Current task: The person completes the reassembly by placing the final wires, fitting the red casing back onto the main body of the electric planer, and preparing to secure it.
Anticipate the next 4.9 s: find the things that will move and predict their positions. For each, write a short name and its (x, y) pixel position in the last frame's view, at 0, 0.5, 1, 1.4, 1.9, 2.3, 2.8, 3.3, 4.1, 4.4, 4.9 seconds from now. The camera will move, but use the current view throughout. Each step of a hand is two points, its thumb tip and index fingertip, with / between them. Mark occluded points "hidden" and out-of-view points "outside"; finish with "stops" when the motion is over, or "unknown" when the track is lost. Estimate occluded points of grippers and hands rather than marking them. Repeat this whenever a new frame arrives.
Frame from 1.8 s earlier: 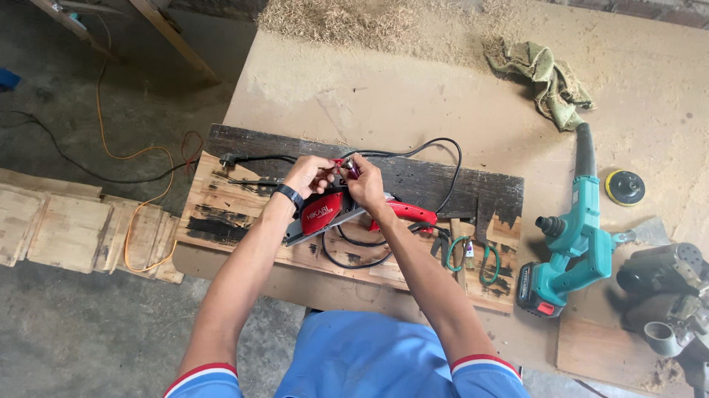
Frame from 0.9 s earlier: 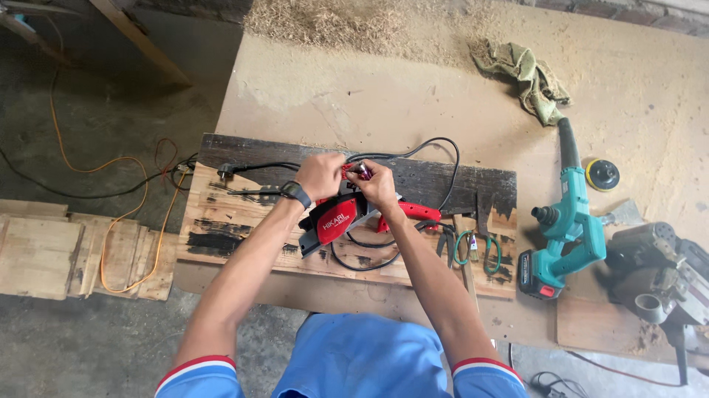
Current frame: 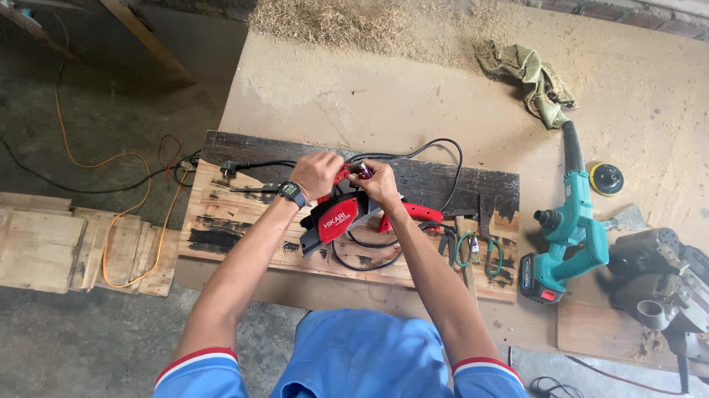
purple lighter: (366, 171) (361, 170) (365, 170) (391, 173) (411, 259) (411, 249) stops
red electric planer: (338, 212) (336, 212) (340, 211) (354, 217) (356, 202) (353, 205) (350, 201) (347, 200) (344, 198) stops
black power cord: (428, 226) (428, 226) (428, 226) (428, 226) (428, 226) (429, 226) (431, 211) (413, 208) (401, 205) (400, 202) (390, 206)
left hand: (336, 167)/(338, 166) (343, 169)/(338, 170) (354, 163)/(347, 164) (364, 170)/(364, 168) (376, 157)/(374, 157) (367, 172)/(369, 157) (371, 165)/(370, 156) (374, 167)/(377, 162) (373, 169)/(378, 162) (378, 170)/(379, 165) (381, 174)/(383, 163)
right hand: (350, 177)/(350, 168) (347, 180)/(348, 169) (349, 180)/(351, 171) (367, 177)/(375, 176) (405, 265)/(412, 257) (431, 234)/(433, 236) (443, 206)/(438, 211) (425, 191)/(416, 182) (414, 175)/(409, 170) (406, 175)/(405, 168) (390, 176)/(391, 172)

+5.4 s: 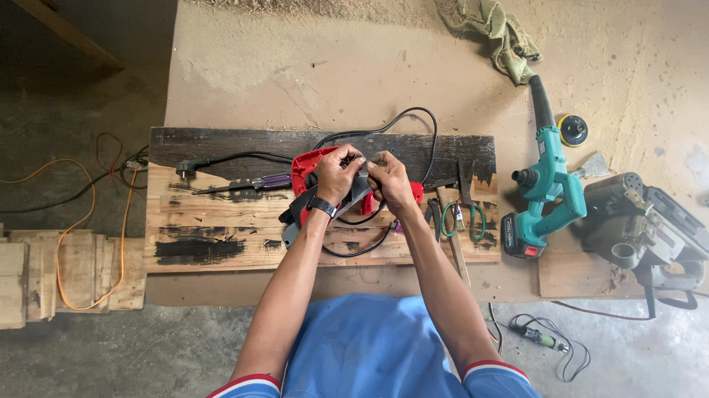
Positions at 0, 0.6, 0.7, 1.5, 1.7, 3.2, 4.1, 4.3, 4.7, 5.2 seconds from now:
black power cord: (381, 199) (382, 196) (383, 195) (385, 191) (386, 191) (383, 188) (377, 184) stops
left hand: (364, 157)/(364, 160) (366, 161)/(358, 156) (366, 160)/(358, 155) (365, 158)/(364, 156) (366, 158)/(364, 157) (355, 156)/(355, 152) (355, 155)/(356, 151) (355, 158)/(355, 153) (355, 155)/(353, 152) (341, 147)/(344, 146)
right hand: (368, 164)/(370, 160) (372, 162)/(371, 159) (371, 163)/(371, 157) (371, 160)/(369, 154) (371, 159)/(369, 153) (367, 154)/(368, 149) (360, 149)/(360, 152) (360, 148)/(360, 151) (359, 149)/(357, 153) (369, 150)/(364, 154)

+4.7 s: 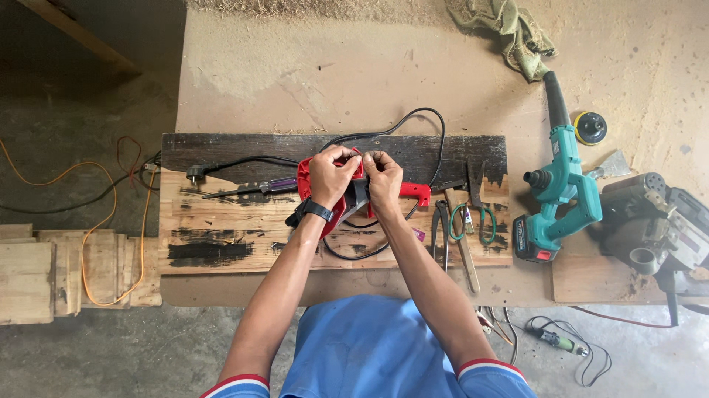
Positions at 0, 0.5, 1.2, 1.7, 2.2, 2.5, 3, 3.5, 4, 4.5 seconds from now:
left hand: (358, 159)/(357, 157) (345, 151)/(348, 150) (352, 161)/(350, 148) (353, 168)/(355, 147) (355, 162)/(354, 147) (367, 171)/(370, 156) (361, 163)/(362, 164) (350, 161)/(348, 148) stops
right hand: (362, 153)/(361, 157) (372, 154)/(367, 158) (360, 165)/(365, 145) (360, 165)/(361, 166) (373, 172)/(387, 130) (371, 178)/(383, 131) (366, 164)/(364, 164) (367, 157)/(368, 156) (372, 155)/(369, 151) (374, 158)/(377, 153)

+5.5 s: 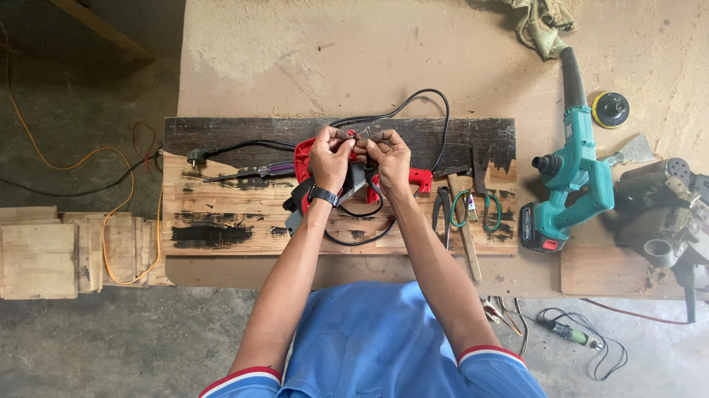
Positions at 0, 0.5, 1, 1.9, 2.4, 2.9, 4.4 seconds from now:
right hand: (367, 140)/(373, 136) (357, 145)/(364, 138) (354, 149)/(363, 143) (361, 143)/(359, 143) (354, 147)/(356, 140) (356, 150)/(361, 156) (357, 147)/(354, 144)

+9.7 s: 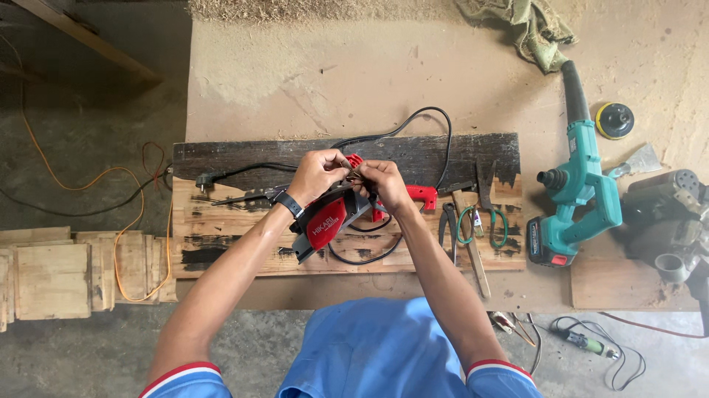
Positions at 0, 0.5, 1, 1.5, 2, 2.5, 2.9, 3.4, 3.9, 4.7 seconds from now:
right hand: (360, 167)/(355, 175) (357, 166)/(356, 174) (354, 174)/(358, 174) (353, 176)/(354, 179) (355, 174)/(357, 167) (358, 173)/(352, 174) (356, 176)/(357, 169) (357, 177)/(355, 172) (357, 179)/(359, 169) (356, 183)/(357, 171)

